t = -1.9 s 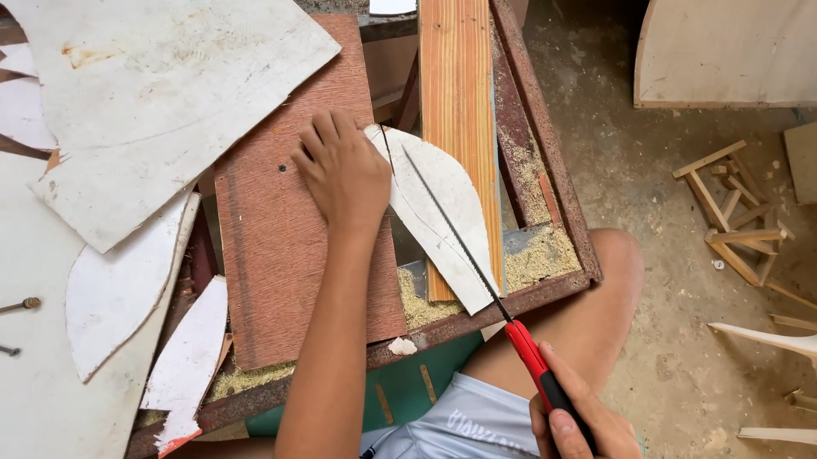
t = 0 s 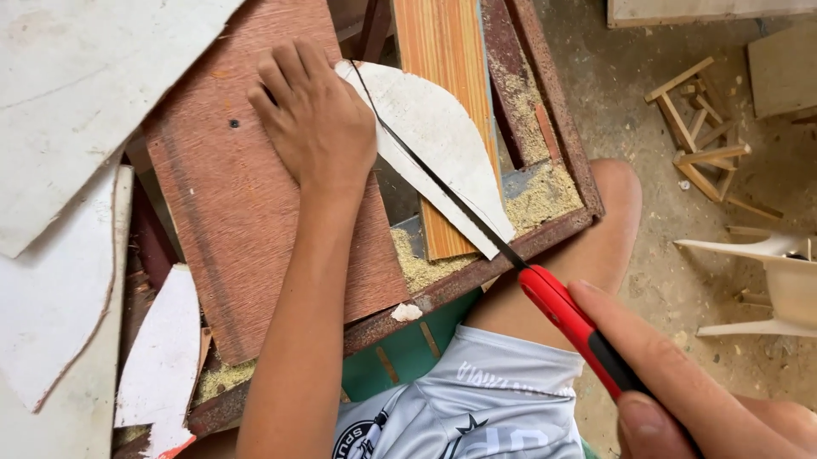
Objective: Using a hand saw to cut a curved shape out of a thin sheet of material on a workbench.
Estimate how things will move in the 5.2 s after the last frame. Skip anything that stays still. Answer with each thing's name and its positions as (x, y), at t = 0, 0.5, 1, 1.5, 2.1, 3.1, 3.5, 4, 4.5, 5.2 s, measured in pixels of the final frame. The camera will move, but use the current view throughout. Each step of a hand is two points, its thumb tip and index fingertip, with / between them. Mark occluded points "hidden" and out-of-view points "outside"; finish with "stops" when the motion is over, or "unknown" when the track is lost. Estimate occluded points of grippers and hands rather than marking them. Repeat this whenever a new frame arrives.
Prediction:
red and black hand saw: hidden (502, 257) (411, 166) (378, 121) (393, 111) (561, 288) (540, 293) (539, 289) (488, 250) (397, 153)
white curved plywood piece with pencil lines: (434, 147) (433, 149) (426, 129) (434, 128) (405, 140) (433, 168) (439, 161) (433, 157) (434, 148) (426, 124)
left hand: (318, 89)/(315, 69) (321, 93)/(317, 71) (318, 86)/(307, 62) (322, 82)/(311, 66) (326, 83)/(312, 56) (335, 88)/(334, 58) (337, 80)/(316, 53) (336, 82)/(315, 56) (336, 85)/(308, 48) (331, 81)/(311, 52)

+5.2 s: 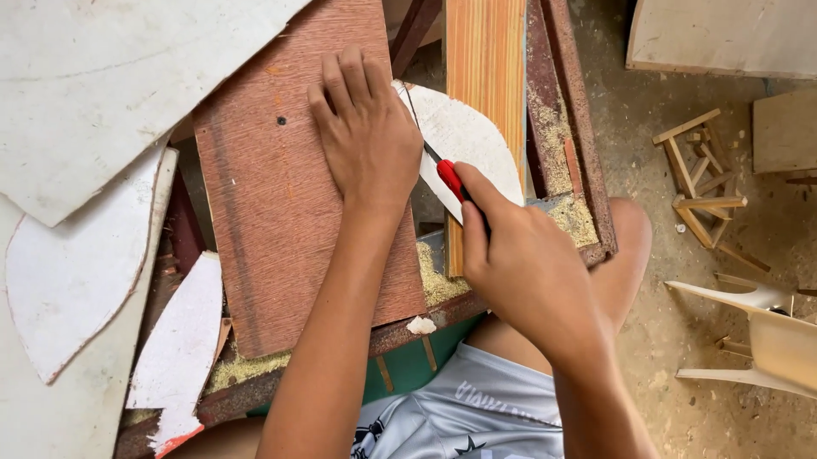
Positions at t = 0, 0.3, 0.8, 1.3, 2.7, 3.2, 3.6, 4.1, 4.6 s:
red and black hand saw: (447, 172) (432, 142) (440, 144) (472, 146) (605, 293) (602, 259) (536, 226) (521, 204) (497, 181)
white curved plywood piece with pencil lines: (467, 145) (474, 141) (464, 135) (462, 159) (458, 154) (458, 155) (453, 157) (460, 152) (464, 154)
left hand: (384, 93)/(369, 64) (384, 91)/(365, 60) (398, 94)/(380, 80) (407, 96)/(396, 81) (468, 205)/(387, 74) (467, 213)/(386, 76) stops
right hand: (473, 213)/(448, 174) (447, 191)/(438, 145) (468, 175)/(458, 143) (496, 222)/(499, 164) (668, 382)/(631, 284) (719, 340)/(620, 230) (592, 287)/(532, 215) (587, 271)/(522, 193) (532, 223)/(488, 182)

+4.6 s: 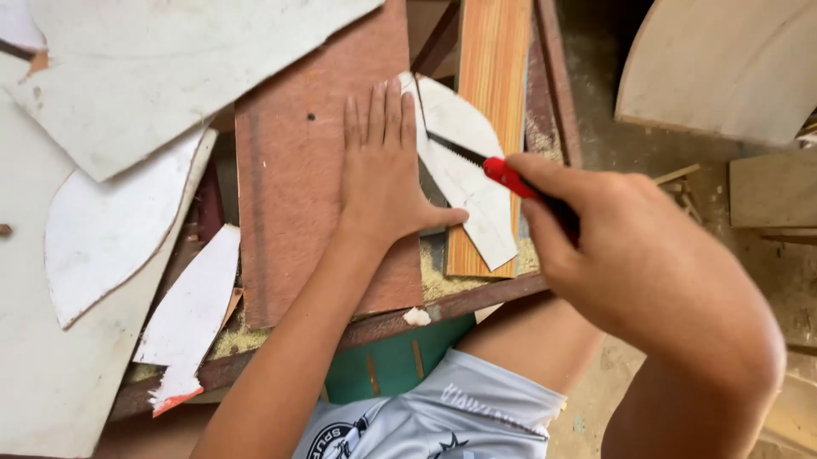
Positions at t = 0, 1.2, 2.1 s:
red and black hand saw: (498, 170) (485, 161) (472, 172)
left hand: (466, 219)/(403, 91) (472, 226)/(414, 98) (475, 228)/(418, 99)
right hand: (525, 202)/(490, 174) (510, 182)/(492, 154) (500, 203)/(475, 183)

